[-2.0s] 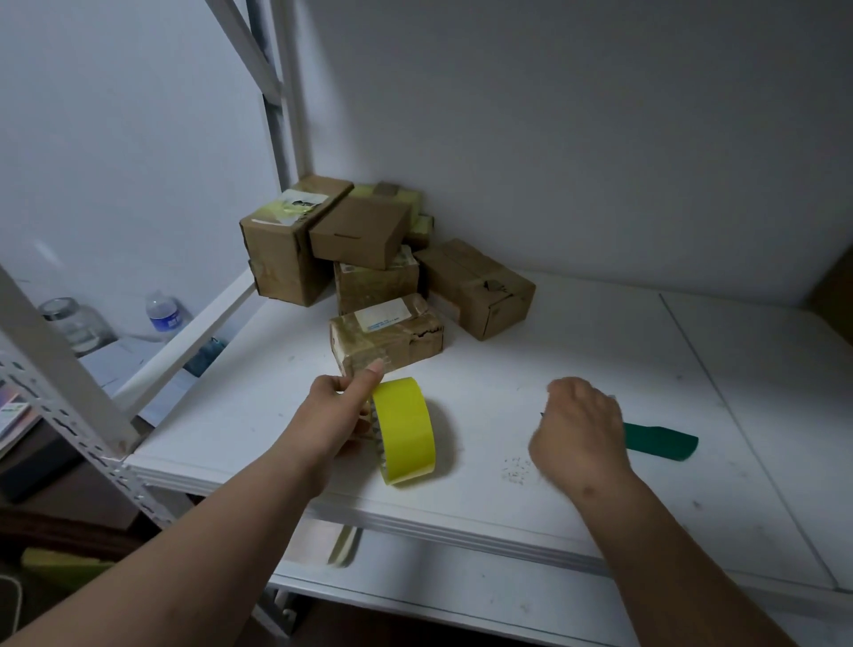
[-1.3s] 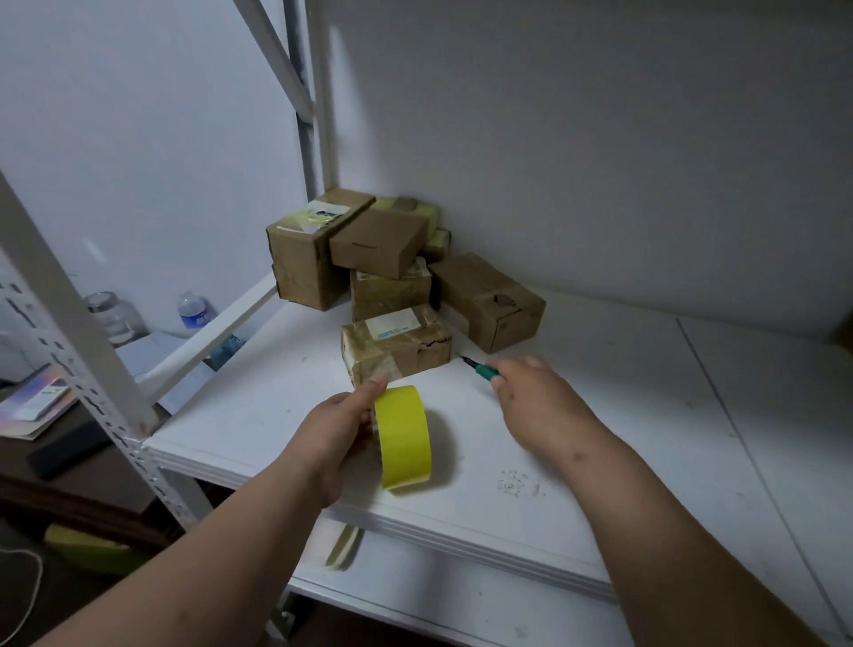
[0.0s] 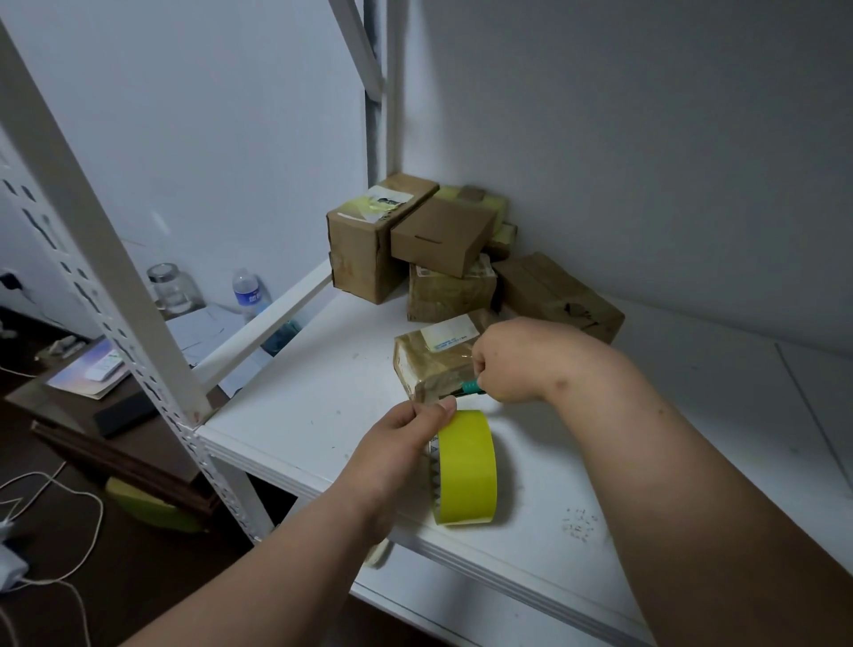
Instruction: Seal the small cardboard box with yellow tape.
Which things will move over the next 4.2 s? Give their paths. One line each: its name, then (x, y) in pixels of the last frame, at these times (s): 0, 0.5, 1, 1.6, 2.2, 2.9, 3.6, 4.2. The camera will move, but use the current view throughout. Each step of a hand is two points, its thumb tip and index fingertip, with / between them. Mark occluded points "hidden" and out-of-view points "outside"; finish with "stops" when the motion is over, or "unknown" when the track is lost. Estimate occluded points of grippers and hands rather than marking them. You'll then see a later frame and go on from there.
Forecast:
yellow tape roll: (462, 467) (463, 467) (462, 470) (464, 484) (463, 495) (413, 509) (298, 524) (260, 561)
green utility knife: (472, 388) (464, 397) (479, 400) (561, 452) (615, 467) stops
left hand: (451, 396)/(449, 420) (454, 395)/(443, 426) (457, 405)/(445, 430) (465, 424)/(462, 432) (463, 442)/(467, 437) (431, 450)/(439, 438) (338, 455)/(329, 476) (295, 495)/(300, 507)
right hand: (490, 368)/(483, 380) (482, 382)/(475, 392) (499, 384)/(496, 395) (561, 446)/(553, 436) (481, 382)/(470, 407) (452, 411)/(451, 445) (351, 433)/(350, 445) (324, 444)/(335, 451)

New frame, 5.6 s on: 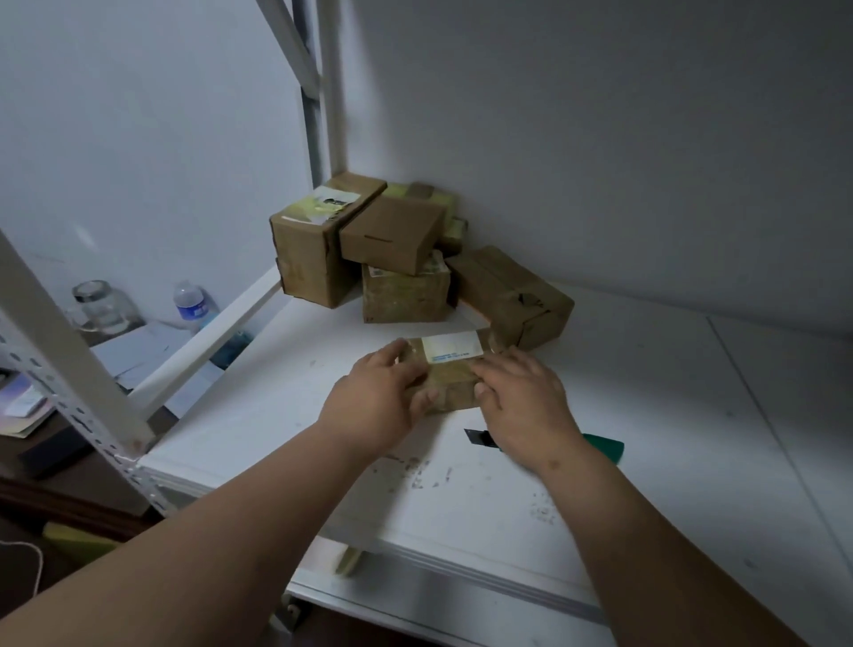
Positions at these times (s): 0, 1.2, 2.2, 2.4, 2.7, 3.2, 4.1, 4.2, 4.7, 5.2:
small taped cardboard box with white label: (450, 368) (428, 371) (420, 373) (420, 374) (418, 373) (414, 375) (405, 364) stops
left hand: (431, 389)/(428, 364) (429, 395)/(423, 366) (430, 392)/(431, 378) (426, 393)/(429, 381) (426, 391)/(431, 378) (422, 391)/(425, 372) (305, 370)/(313, 338) (285, 379)/(299, 352) (233, 455)/(220, 473) (254, 528)/(259, 529)
right hand: (482, 378)/(467, 353) (457, 404)/(456, 375) (450, 402)/(456, 402) (452, 398)/(450, 400) (451, 365)/(451, 344) (445, 373)/(453, 337) (398, 406)/(391, 387) (375, 418)/(368, 404) (289, 494)/(299, 505) (243, 510)/(258, 552)

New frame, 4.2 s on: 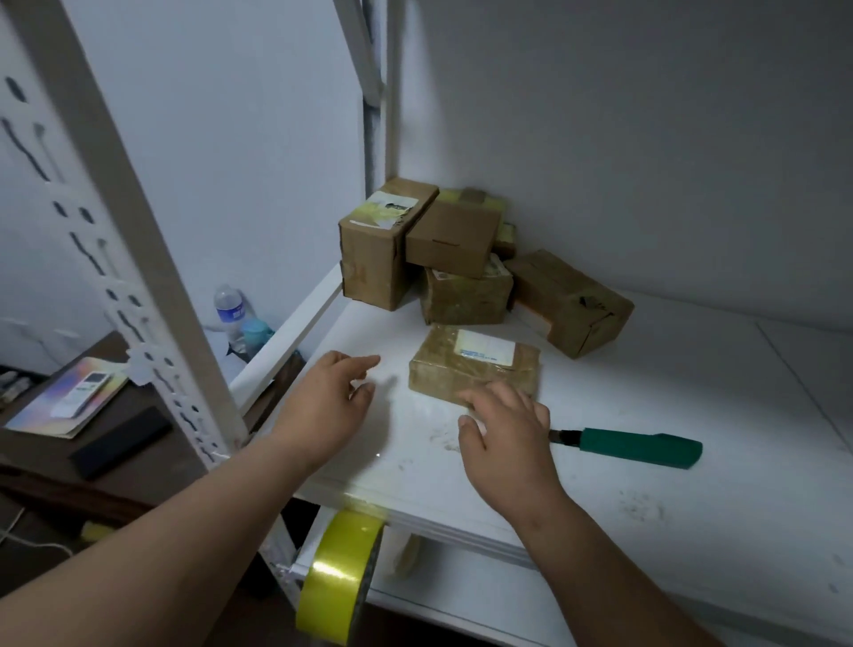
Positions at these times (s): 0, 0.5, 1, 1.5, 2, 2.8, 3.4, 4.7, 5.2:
yellow tape roll: (340, 576) (340, 576) (348, 561) (359, 546) (386, 543) (498, 517) (505, 464) stops
left hand: (370, 380)/(378, 353) (329, 454)/(318, 471) (356, 525)/(356, 526) (374, 493)/(376, 497) (381, 478)/(402, 485) (488, 401)/(492, 405) (503, 362)/(508, 366) (506, 369)/(501, 342) (490, 386)/(514, 386)
right hand: (465, 418)/(452, 404) (391, 491)/(399, 502) (353, 507)/(367, 548) (371, 514)/(366, 512) (413, 465)/(403, 471) (495, 431)/(493, 436) (485, 397)/(476, 409) (496, 379)/(498, 408) (491, 377)/(497, 407)

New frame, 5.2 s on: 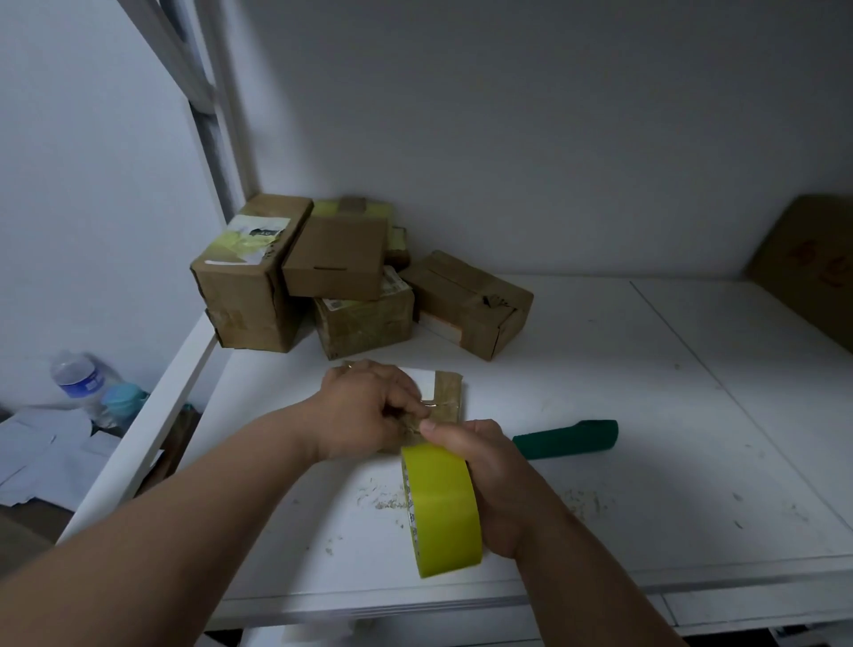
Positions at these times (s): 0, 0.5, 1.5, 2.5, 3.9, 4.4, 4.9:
yellow tape roll: (441, 508) (431, 502) (431, 502) (451, 437) (476, 459) (478, 488) (460, 480)
small taped cardboard box with white label: (405, 406) (400, 401) (396, 398) (357, 420) (369, 429) (377, 432) (381, 435)
left hand: (412, 427)/(438, 415) (418, 427)/(428, 403) (408, 424)/(414, 410) (372, 392)/(393, 389) (389, 427)/(384, 352) (399, 430)/(413, 368) (402, 432)/(430, 372)
right hand: (410, 426)/(425, 439) (445, 420)/(455, 423) (449, 426)/(432, 411) (442, 444)/(430, 430) (500, 397)/(460, 416) (497, 435)/(463, 447) (466, 438)/(443, 454)

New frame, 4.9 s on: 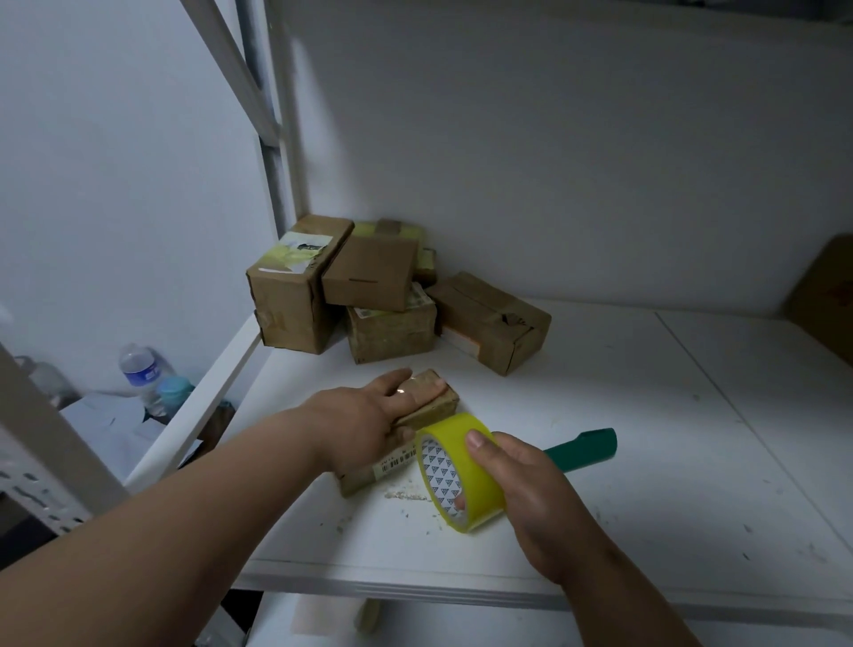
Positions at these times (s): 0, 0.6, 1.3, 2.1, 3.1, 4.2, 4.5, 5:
yellow tape roll: (461, 472) (444, 427) (459, 436) (485, 466) (483, 474) (432, 405) (483, 443) (500, 493)
small taped cardboard box with white label: (396, 434) (373, 465) (384, 456) (397, 456) (396, 452) (377, 480) (380, 456) (400, 450)
left hand: (414, 428)/(443, 376) (394, 429)/(398, 397) (417, 476)/(391, 379) (426, 475)/(410, 392) (421, 466)/(432, 399) (423, 473)/(408, 416) (407, 443)/(388, 369) (412, 466)/(422, 390)
right hand: (467, 431)/(448, 448) (459, 420)/(450, 424) (464, 376)/(466, 412) (479, 419)/(483, 439) (482, 431)/(479, 448) (445, 368)/(429, 393) (507, 386)/(484, 406) (510, 460)/(498, 467)

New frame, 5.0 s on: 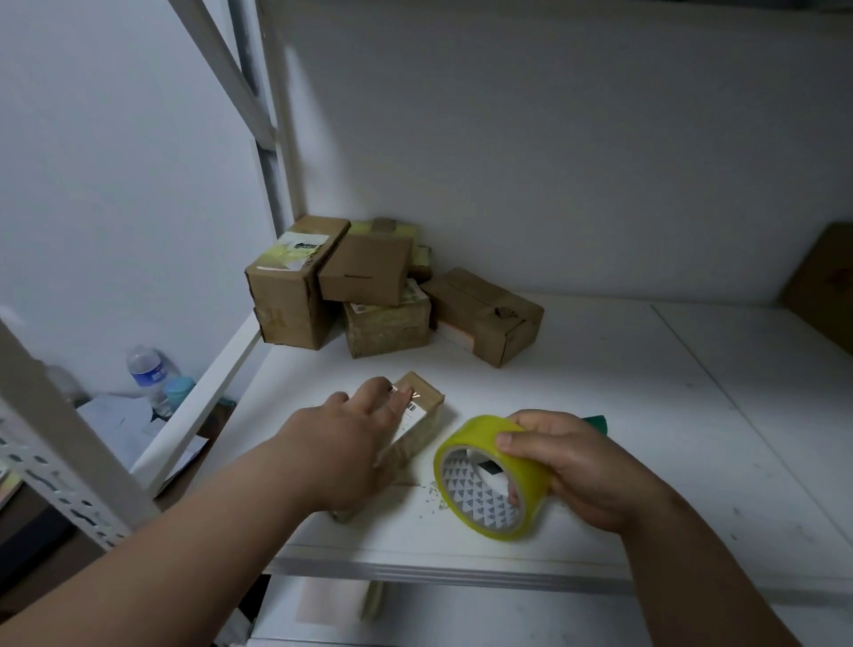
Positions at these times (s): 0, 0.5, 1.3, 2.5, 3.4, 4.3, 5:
yellow tape roll: (490, 478) (429, 411) (466, 464) (439, 477) (415, 466) stops
small taped cardboard box with white label: (393, 438) (365, 455) (376, 451) (380, 434) (366, 427) (362, 414) (362, 414)
left hand: (405, 452)/(414, 379) (361, 418)/(381, 383) (346, 420)/(385, 386) (392, 460)/(391, 395) (376, 467)/(348, 377) (360, 444)/(384, 421) (360, 429)/(379, 413)
right hand: (495, 442)/(486, 451) (443, 392)/(439, 408) (477, 429)/(470, 444) (440, 422)/(453, 467) (373, 416)/(401, 403) (422, 395)/(397, 408) (435, 382)/(416, 389)

